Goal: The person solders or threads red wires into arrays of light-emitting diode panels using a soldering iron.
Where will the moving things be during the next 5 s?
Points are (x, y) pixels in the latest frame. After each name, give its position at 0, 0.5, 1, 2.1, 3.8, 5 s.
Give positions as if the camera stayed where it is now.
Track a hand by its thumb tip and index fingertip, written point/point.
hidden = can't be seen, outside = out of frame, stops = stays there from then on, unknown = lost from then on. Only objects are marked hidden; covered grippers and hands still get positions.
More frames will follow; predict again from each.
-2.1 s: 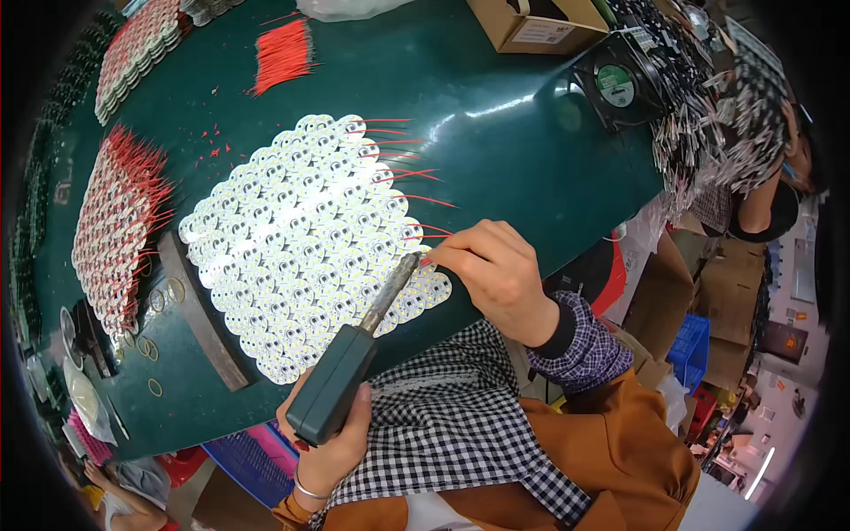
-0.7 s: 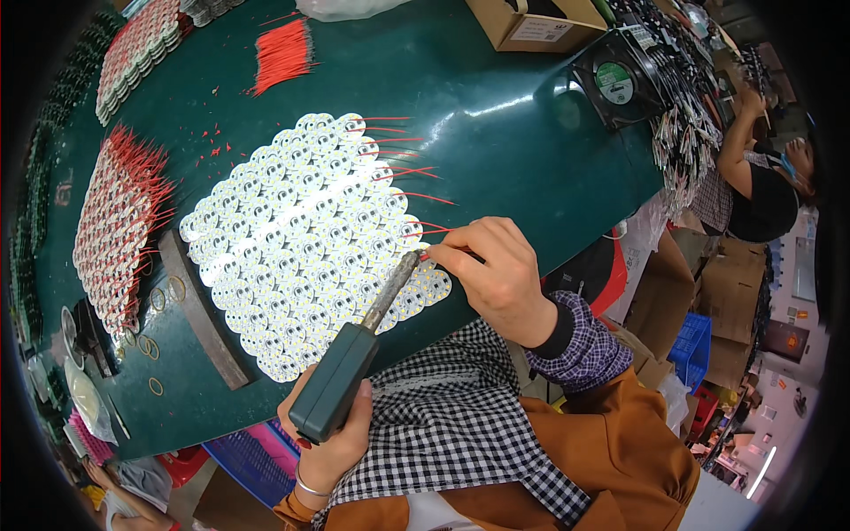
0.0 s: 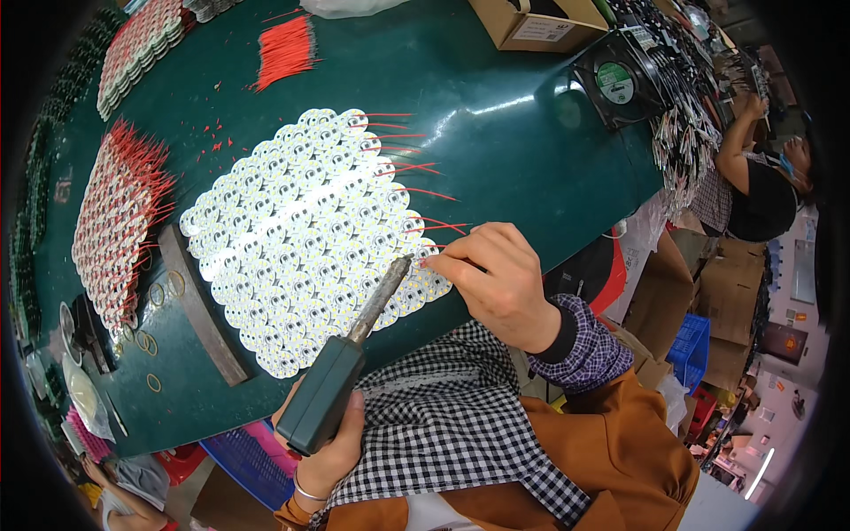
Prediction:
dark green soldering gun: (328, 381) (335, 377) (322, 392) (335, 389) (339, 394) (328, 397)
small bunch of red wires: (425, 264) (424, 262) (436, 272) (438, 273) (438, 285) (417, 284)
left hand: (354, 399)/(338, 372) (361, 392)/(349, 373) (351, 407)/(332, 380) (363, 407)/(353, 392) (363, 410)/(352, 395) (355, 411)/(342, 388)
right hand: (455, 268)/(437, 261) (455, 269)/(437, 262) (464, 280)/(454, 268) (467, 282)/(458, 274) (469, 289)/(455, 285) (442, 292)/(435, 287)

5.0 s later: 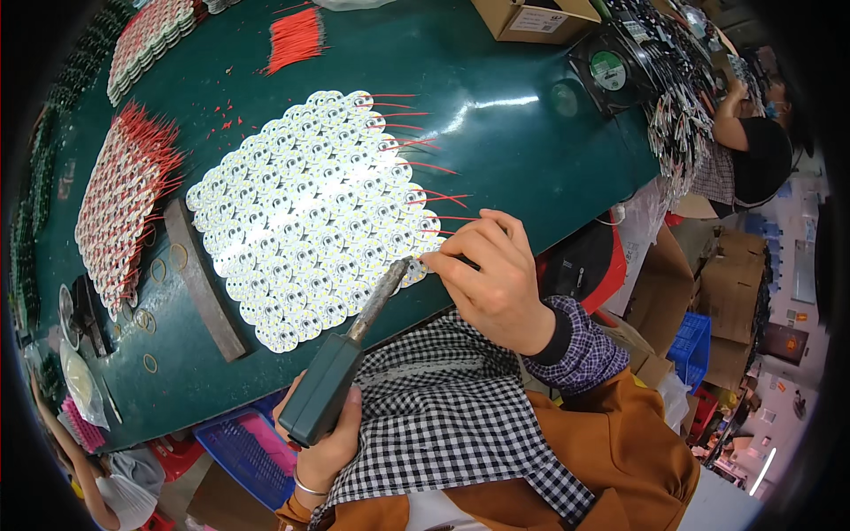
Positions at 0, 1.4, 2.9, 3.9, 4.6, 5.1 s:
dark green soldering gun: (328, 376) (252, 365) (240, 296) (249, 329) stops
small bunch of red wires: hidden hidden (307, 19) (360, 59) (365, 78) (382, 83)
left hand: (355, 392)/(342, 367) (295, 372)/(267, 350) (275, 314)/(271, 296) (277, 359)/(289, 349) (282, 360)/(283, 347) (290, 375)/(282, 360)
right hand: (445, 267)/(438, 260) (324, 67)/(321, 65) (322, 36)/(319, 38) (391, 60)/(394, 62) (389, 89)/(392, 87) (406, 90)/(409, 88)

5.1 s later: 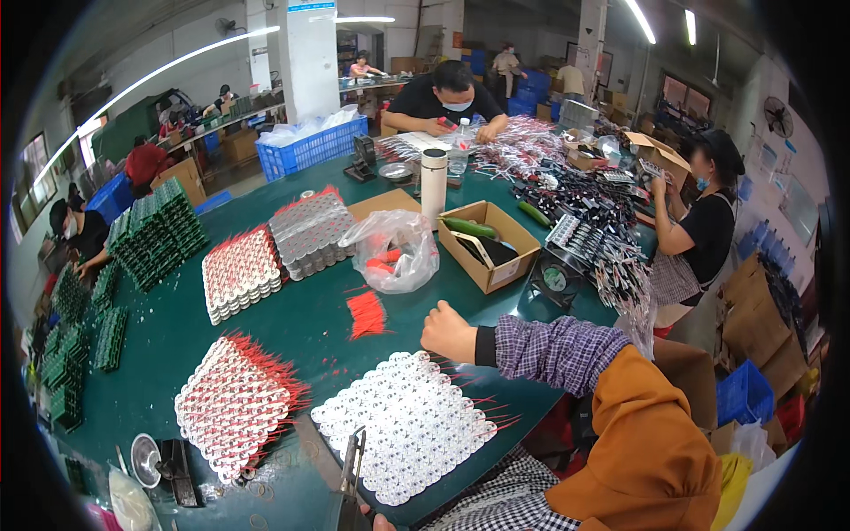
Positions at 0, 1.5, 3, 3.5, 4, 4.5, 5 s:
dark green soldering gun: (349, 502) (357, 507) (363, 504) (362, 508) (369, 516) (417, 524) (428, 516)
small bunch of red wires: (424, 339) (442, 339) (458, 337) (464, 342) (468, 418) (477, 445) (477, 446)
left hand: outside/(383, 523) (404, 526)/(399, 520) (403, 522)/(406, 520) (396, 518)/(395, 508) (403, 528)/(376, 510) outside/(420, 516) (446, 523)/(437, 519)
right hand: (440, 341)/(441, 339) (462, 342)/(462, 342) (474, 340)/(475, 335) (483, 346)/(485, 344) (481, 416)/(474, 415) (492, 445)/(484, 440) (492, 446)/(486, 442)

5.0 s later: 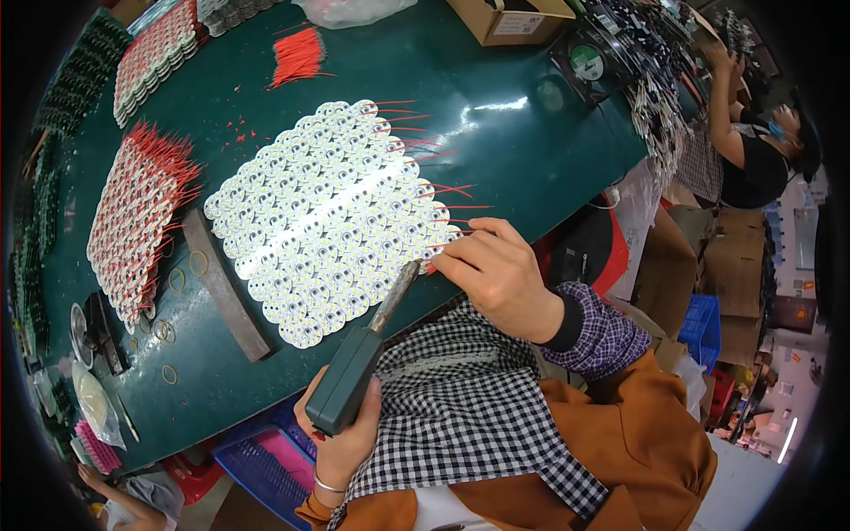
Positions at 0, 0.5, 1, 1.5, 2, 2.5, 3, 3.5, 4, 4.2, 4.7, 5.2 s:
dark green soldering gun: (351, 369) (327, 389) (328, 371) (339, 362) (316, 381) (331, 355) (341, 353) (307, 365) (327, 347) (328, 346) (301, 365) (328, 351)
small bunch of red wires: (430, 267) (431, 268) (417, 248) (414, 244) (415, 244) (419, 230) (418, 231) (409, 220) (400, 219) stops
left hand: (373, 383)/(363, 375) (365, 394)/(355, 384) (359, 387)/(335, 358) (365, 374)/(348, 353) (352, 387)/(325, 365) (363, 363)/(351, 352) (365, 363)/(357, 353) (345, 376)/(316, 344) (355, 366)/(333, 337) (353, 354)/(344, 347) (337, 371)/(313, 348) (355, 367)/(335, 341)
right hand: (453, 272)/(445, 263) (450, 272)/(447, 263) (441, 252)/(427, 238) (435, 252)/(429, 238) (443, 250)/(426, 237) (449, 239)/(434, 227) (446, 235)/(431, 226) (436, 227)/(423, 215) (427, 227)/(414, 215) (427, 227)/(413, 217) (431, 224)/(416, 213) (424, 229)/(408, 217)

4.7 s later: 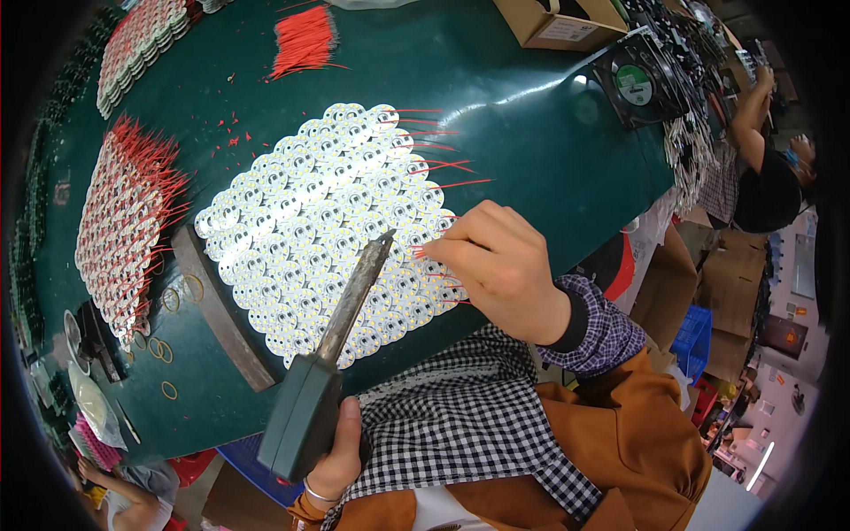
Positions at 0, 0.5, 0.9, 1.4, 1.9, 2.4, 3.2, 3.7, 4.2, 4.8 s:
dark green soldering gun: (308, 400) (334, 381) (331, 385) (328, 374) (337, 367) (297, 391) (318, 366) (323, 364) (305, 367) (323, 347)
small bunch of red wires: (418, 254) (413, 253) (414, 252) (422, 236) (420, 237) (419, 233) (402, 224) (401, 224) (408, 220) (408, 209)
left hand: (345, 404)/(321, 384) (362, 396)/(341, 370) (362, 395)/(345, 369) (363, 393)/(335, 358) (368, 381)/(351, 362) (343, 405)/(313, 373) (351, 381)/(331, 351) (353, 380)/(334, 356) (348, 388)/(315, 348) (356, 369)/(335, 340)
right hand: (450, 260)/(436, 250) (442, 262)/(426, 251) (446, 265)/(435, 254) (451, 243)/(435, 236) (447, 245)/(432, 235) (450, 244)/(434, 230) (434, 229)/(415, 222) (434, 231)/(415, 222) (436, 226)/(422, 216) (439, 221)/(426, 213)

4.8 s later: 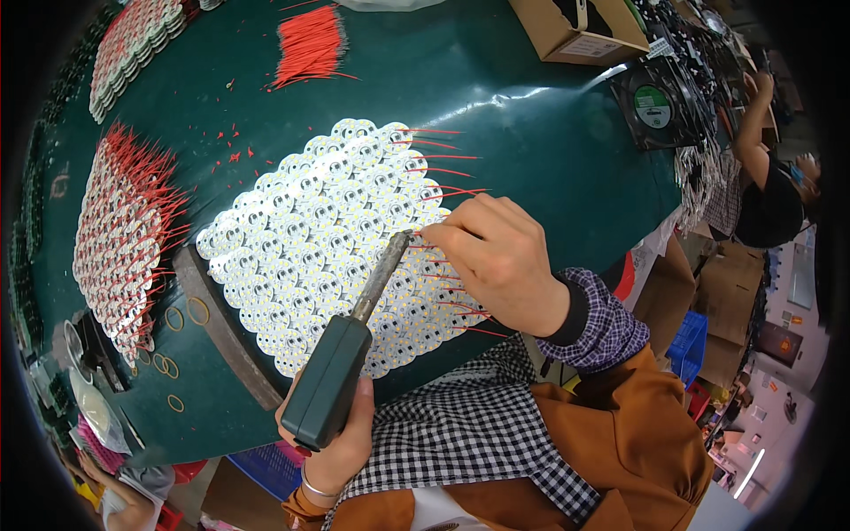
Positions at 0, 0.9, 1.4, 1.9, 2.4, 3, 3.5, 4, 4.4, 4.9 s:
dark green soldering gun: (333, 368) (290, 380) (310, 362) (319, 359) (189, 355) (193, 360) (205, 345) (196, 351) (196, 363) (204, 345)
small bunch of red wires: (420, 234) (442, 211) (402, 217) (400, 216) hidden hidden hidden hidden hidden hidden
small bunch of red wires: hidden hidden hidden hidden hidden hidden (295, 60) (339, 88) (345, 94) (354, 86)
left hand: (365, 389)/(345, 361) (330, 392)/(295, 361) (348, 385)/(316, 355) (357, 379)/(325, 353) (240, 408)/(232, 358) (249, 384)/(241, 364) (256, 366)/(250, 348) (263, 384)/(266, 386) (257, 387)/(237, 361) (259, 372)/(247, 341)
right hand: (451, 247)/(439, 239) (472, 220)/(461, 218) (428, 228)/(418, 221) (429, 229)/(416, 221) (442, 185)/(436, 176) (309, 85)/(313, 79) (316, 71)/(303, 59) (392, 94)/(387, 90) (394, 111)/(391, 108) (399, 111)/(397, 105)

